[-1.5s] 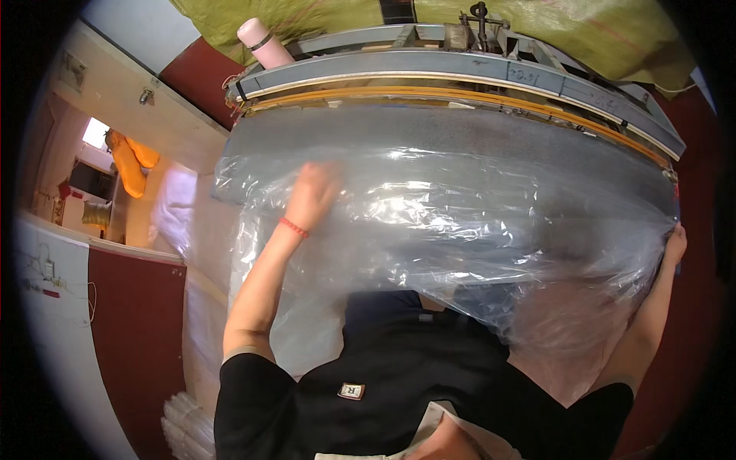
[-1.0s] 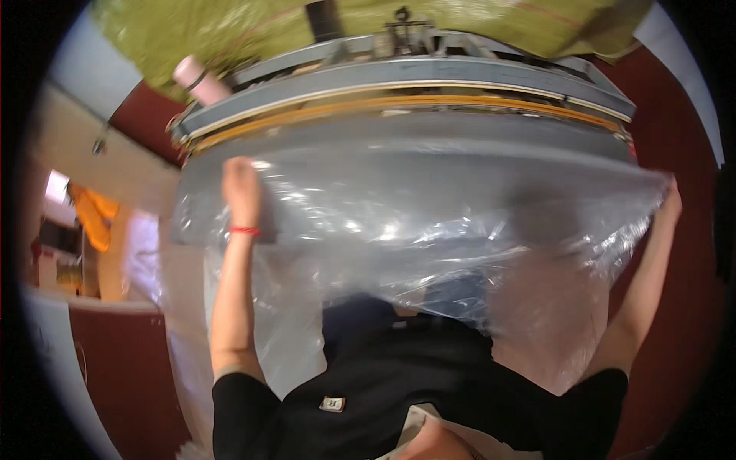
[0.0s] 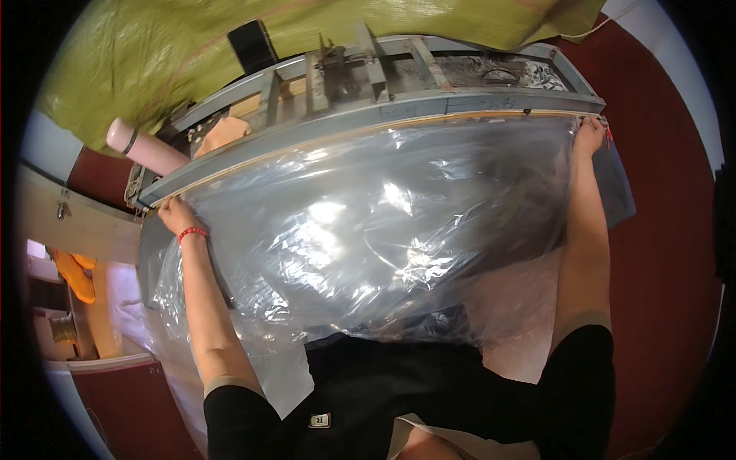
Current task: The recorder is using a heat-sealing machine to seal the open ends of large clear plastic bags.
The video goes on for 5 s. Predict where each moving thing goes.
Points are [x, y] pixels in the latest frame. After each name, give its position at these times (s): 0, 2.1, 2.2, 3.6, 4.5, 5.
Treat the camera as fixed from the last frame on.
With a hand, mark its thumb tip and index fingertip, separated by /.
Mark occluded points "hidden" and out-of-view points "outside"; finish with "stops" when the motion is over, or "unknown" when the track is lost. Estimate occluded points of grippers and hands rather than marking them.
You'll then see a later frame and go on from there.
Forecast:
large clear plastic bag: [374, 236] [404, 245] [403, 244] [396, 234] [381, 217] [383, 226]
left hand: [174, 193]/[174, 191] [228, 227]/[223, 231] [229, 226]/[223, 231] [213, 204]/[212, 211] [177, 187]/[179, 195] [185, 187]/[187, 188]
right hand: [586, 116]/[590, 118] [587, 160]/[591, 164] [587, 160]/[592, 164] [585, 148]/[586, 153] [561, 109]/[564, 114] [588, 117]/[586, 115]

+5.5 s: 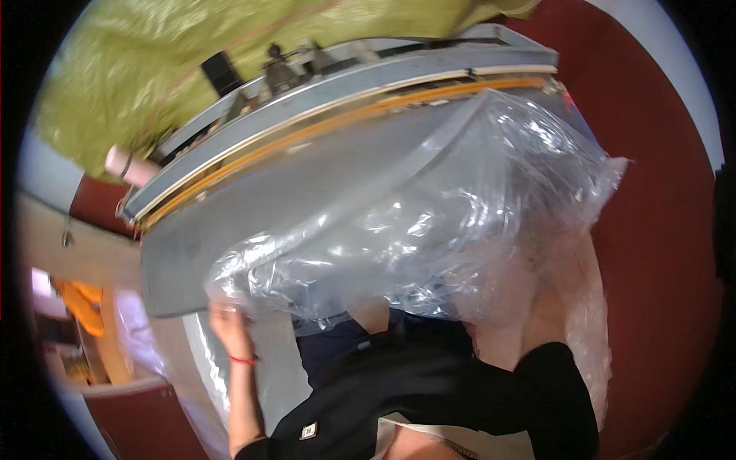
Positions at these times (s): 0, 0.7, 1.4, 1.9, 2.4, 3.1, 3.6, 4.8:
large clear plastic bag: [431, 224] [484, 242] [663, 401] hidden hidden hidden hidden hidden
large clear plastic bag: hidden hidden hidden hidden hidden [263, 369] [257, 366] [240, 365]
left hand: [236, 306]/[237, 299] [406, 292]/[422, 277] [328, 295]/[333, 281] [310, 301]/[312, 288] [287, 313]/[285, 304] [221, 333]/[218, 328] [203, 335]/[201, 330] [225, 306]/[208, 307]
right hand: [551, 239]/[554, 243] [496, 265]/[492, 262] [660, 284]/[676, 290] [546, 278]/[542, 278] [690, 259]/[695, 265] [131, 419]/[127, 411] [133, 363]/[137, 352] [374, 320]/[347, 249]

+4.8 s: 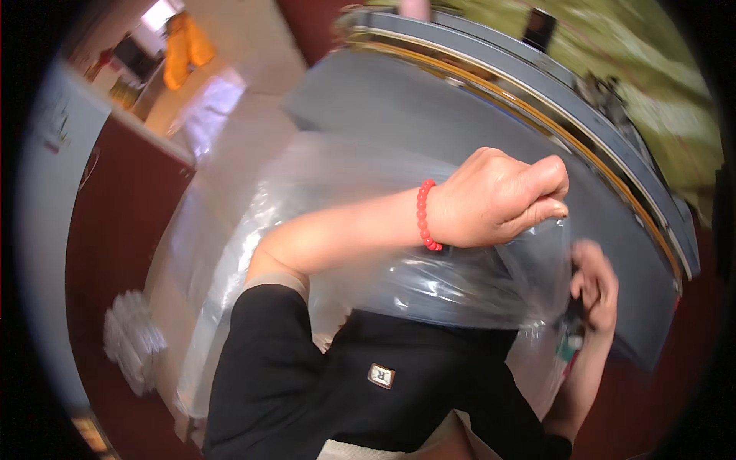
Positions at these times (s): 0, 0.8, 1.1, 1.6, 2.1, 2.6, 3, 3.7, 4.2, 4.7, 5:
large clear plastic bag: [414, 242] [505, 283] [532, 193] [539, 230] [550, 247] [530, 236] [549, 230] [545, 214] [522, 213] [476, 190] [473, 181]
left hand: [560, 209]/[548, 193] [323, 169]/[341, 163] [286, 1]/outside [353, 82]/[350, 70] [363, 93]/[357, 78] unknown

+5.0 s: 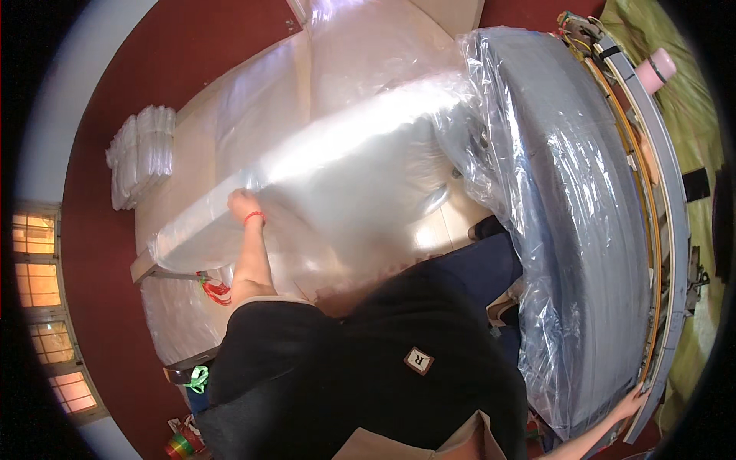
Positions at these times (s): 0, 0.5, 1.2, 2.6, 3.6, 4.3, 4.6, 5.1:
large clear plastic bag: [558, 224] [562, 220] [620, 366] hidden hidden hidden hidden hidden
large clear plastic bag: [328, 190] [325, 189] [557, 249] [562, 341] [541, 247] [530, 266] [538, 276] [574, 298]
left hand: [247, 190]/[245, 193] [282, 102]/[284, 102] [682, 96]/[675, 90] [594, 128]/[588, 131] outside [580, 111]/[573, 102] [583, 121]/[581, 113] [561, 49]/[558, 51]
right hand: [643, 384]/[651, 387] [656, 339]/[663, 333] [575, 374]/[581, 370] [593, 435]/[593, 439] [579, 455]/[574, 459] outside outside [608, 437]/[605, 439]

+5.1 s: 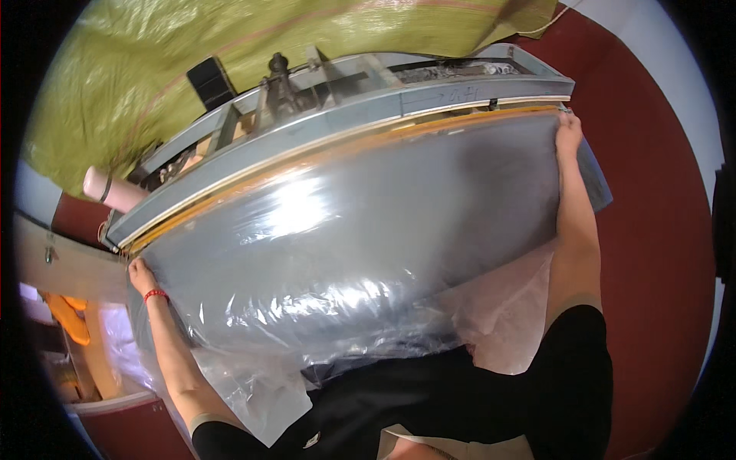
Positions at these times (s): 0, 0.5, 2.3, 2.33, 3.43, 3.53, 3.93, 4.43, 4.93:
large clear plastic bag: [357, 253] [353, 241] [251, 339] [251, 339] [283, 325] [301, 303] [301, 318] [312, 283] [310, 262]
left hand: [137, 256]/[140, 257] [134, 247]/[138, 252] [127, 333]/[124, 324] [127, 333]/[124, 324] [133, 313]/[130, 302] [132, 309]/[132, 301] [130, 293]/[131, 291] [143, 257]/[145, 259] [153, 231]/[155, 233]
right hand: [562, 113]/[564, 116] [560, 104]/[559, 110] [263, 202]/[280, 212] [262, 201]/[281, 212] [350, 192]/[344, 171] [384, 215]/[375, 179] [445, 230]/[441, 216] [458, 137]/[461, 136] [449, 111]/[458, 112]

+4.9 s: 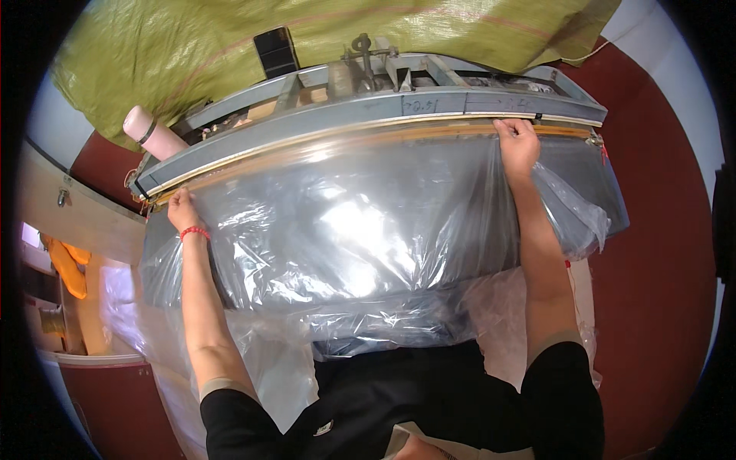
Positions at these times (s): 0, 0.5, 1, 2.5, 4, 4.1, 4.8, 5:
large clear plastic bag: [351, 242] [385, 242] [388, 223] [427, 249] [371, 336] [367, 337] [448, 262] [457, 269]
left hand: [183, 189]/[185, 191] [176, 190]/[178, 190] [173, 190]/[176, 192] [160, 219]/[159, 216] [178, 333]/[180, 324] [161, 328]/[164, 317] [157, 211]/[151, 210] [254, 183]/[256, 176]
right hand: [500, 122]/[506, 124] [553, 179]/[556, 174] [550, 125]/[553, 127] [600, 155]/[599, 155] [636, 200]/[635, 202] [644, 206]/[643, 209] [613, 182]/[616, 187] [611, 181]/[615, 186]

